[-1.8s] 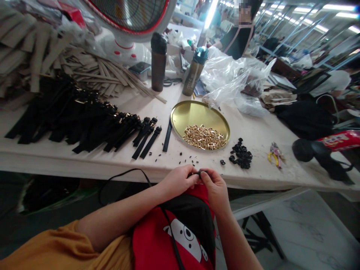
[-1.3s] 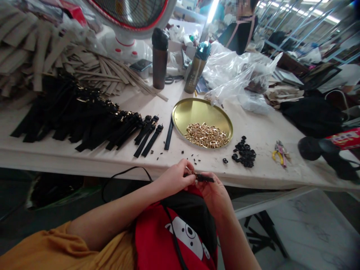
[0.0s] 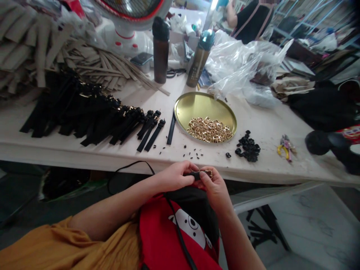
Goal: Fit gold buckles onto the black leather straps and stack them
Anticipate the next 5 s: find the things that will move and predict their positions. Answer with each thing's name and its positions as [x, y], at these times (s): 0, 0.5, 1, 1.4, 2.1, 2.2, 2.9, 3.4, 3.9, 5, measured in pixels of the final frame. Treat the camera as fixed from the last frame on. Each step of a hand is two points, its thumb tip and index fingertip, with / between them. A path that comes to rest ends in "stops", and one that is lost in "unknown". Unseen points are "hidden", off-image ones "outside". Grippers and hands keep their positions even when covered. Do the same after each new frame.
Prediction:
black leather strap with gold buckle: [196, 175] [197, 178] [197, 175] [198, 177] [193, 178] [193, 178] [191, 183] [192, 186] [193, 189] [193, 192]
left hand: [192, 181]/[200, 173] [194, 180]/[198, 178] [193, 178]/[200, 174] [195, 180]/[203, 175] [195, 183]/[196, 178] [195, 183]/[196, 178] [190, 180]/[194, 181] [190, 186]/[195, 183] [191, 190]/[188, 197] [192, 194]/[186, 202]
right hand: [201, 173]/[202, 172] [202, 174]/[204, 172] [203, 172]/[204, 172] [202, 175]/[201, 177] [198, 178]/[202, 176] [199, 178]/[201, 176] [195, 182]/[196, 182] [196, 182]/[198, 184] [197, 183]/[197, 187] [199, 183]/[196, 181]

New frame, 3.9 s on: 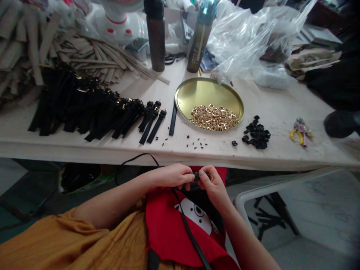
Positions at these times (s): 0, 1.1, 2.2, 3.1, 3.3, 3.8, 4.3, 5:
black leather strap with gold buckle: [196, 178] [197, 181] [194, 174] [152, 124] [144, 121] stops
black leather strap: [173, 119] [173, 119] [173, 119] [173, 119] [173, 119] [187, 147] [213, 177] [213, 155]
left hand: [195, 179]/[192, 186] [195, 183]/[190, 191] [195, 179]/[193, 185] [174, 127]/[170, 123] [171, 119]/[170, 116] [186, 147]/[191, 145] [209, 179]/[205, 179] [219, 158]/[226, 152]
right hand: [201, 172]/[201, 176] [203, 172]/[199, 171] [198, 172]/[194, 167] [196, 142]/[195, 139] [200, 142]/[198, 138] [201, 155]/[200, 146] [229, 172]/[222, 176] [249, 153]/[243, 155]

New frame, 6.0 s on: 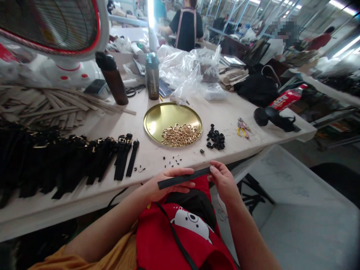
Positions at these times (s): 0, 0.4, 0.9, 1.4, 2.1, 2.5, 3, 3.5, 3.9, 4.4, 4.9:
black leather strap: [184, 178] [184, 171] [191, 164] [184, 157] [184, 168] [187, 159] [186, 163] [184, 161] [184, 163] [184, 168] [182, 158]
small black keeper loop: [202, 151] [202, 151] [202, 151] [202, 151] [205, 158] [202, 158] [196, 161] [194, 160] [194, 161] [192, 169] [185, 162]
left hand: [184, 182]/[192, 173] [190, 170]/[194, 165] [198, 162]/[202, 160] [188, 159]/[192, 156] [192, 168]/[198, 164] [191, 162]/[194, 166] [188, 166]/[189, 173] [187, 164]/[188, 169] [186, 165]/[186, 173] [185, 172]/[184, 178] [183, 162]/[184, 154]
right hand: [211, 167]/[211, 164] [202, 157]/[201, 155] [202, 149]/[201, 150] [203, 150]/[202, 148] [206, 154]/[205, 155] [203, 153]/[202, 155] [198, 159]/[196, 156] [196, 158]/[197, 160] [196, 160]/[196, 162] [194, 166]/[193, 166] [185, 160]/[185, 160]

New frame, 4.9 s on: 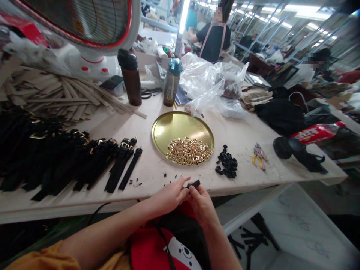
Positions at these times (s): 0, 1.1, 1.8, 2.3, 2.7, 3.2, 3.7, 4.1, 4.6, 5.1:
black leather strap: [188, 187] [175, 170] [181, 180] [186, 187] [187, 193] [191, 195] [190, 194] [190, 196] [191, 200] [193, 193]
gold buckle: hidden [194, 170] [191, 186] [197, 183] [190, 192] [192, 201] [190, 197] [191, 200] [190, 200] [189, 190]
left hand: [187, 190]/[191, 178] [181, 173]/[179, 177] [191, 185]/[189, 185] [185, 189]/[182, 197] [188, 195]/[188, 198] [192, 200]/[188, 204] [191, 197]/[187, 201] [192, 199]/[187, 201] [191, 205]/[188, 209] [195, 196]/[194, 191]
right hand: [191, 188]/[190, 185] [196, 168]/[195, 171] [195, 184]/[193, 185] [200, 182]/[200, 184] [194, 191]/[194, 190] [200, 195]/[197, 196] [193, 200]/[192, 193] [194, 201]/[194, 194] [195, 203]/[196, 203] [199, 199]/[193, 198]

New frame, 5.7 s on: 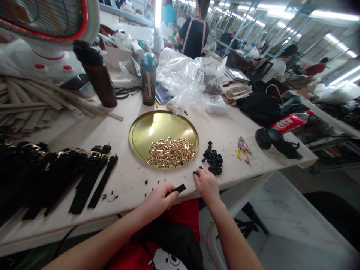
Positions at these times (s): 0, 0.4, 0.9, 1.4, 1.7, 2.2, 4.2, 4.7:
black leather strap: [173, 191] [171, 188] [169, 186] [169, 186] [169, 186] [170, 187] [165, 215] [163, 222]
left hand: [179, 194]/[175, 201] [174, 190]/[172, 195] [173, 187]/[172, 193] [174, 187]/[173, 192] [173, 187]/[172, 193] [174, 188]/[172, 194] [166, 225]/[163, 216] [164, 234]/[167, 222]
right hand: [195, 175]/[195, 174] [206, 162]/[204, 159] [205, 157]/[204, 155] [208, 153]/[205, 150] [218, 145]/[216, 145] [208, 147]/[209, 146] [172, 215]/[168, 215] [174, 215]/[180, 207]

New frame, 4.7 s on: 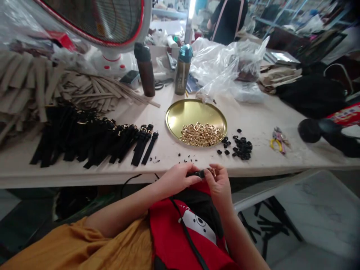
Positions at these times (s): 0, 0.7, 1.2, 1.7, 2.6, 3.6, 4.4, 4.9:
black leather strap: [197, 175] [198, 176] [195, 184] [197, 190] [196, 187] [197, 189] [193, 193] [191, 203]
gold buckle: [212, 172] [211, 178] hidden hidden [210, 189] [212, 189] [206, 195] [208, 205]
left hand: [199, 179]/[200, 176] [198, 175]/[199, 174] [195, 183]/[196, 184] [195, 189]/[198, 189] [197, 188]/[190, 196] [198, 187]/[190, 198] [194, 197]/[186, 204] [192, 204]/[182, 215]
right hand: [206, 170]/[210, 169] [199, 175]/[199, 176] [199, 183]/[200, 184] [201, 191]/[202, 193] [199, 185]/[198, 186] [201, 185]/[196, 177] [195, 191]/[190, 183] [195, 202]/[189, 189]

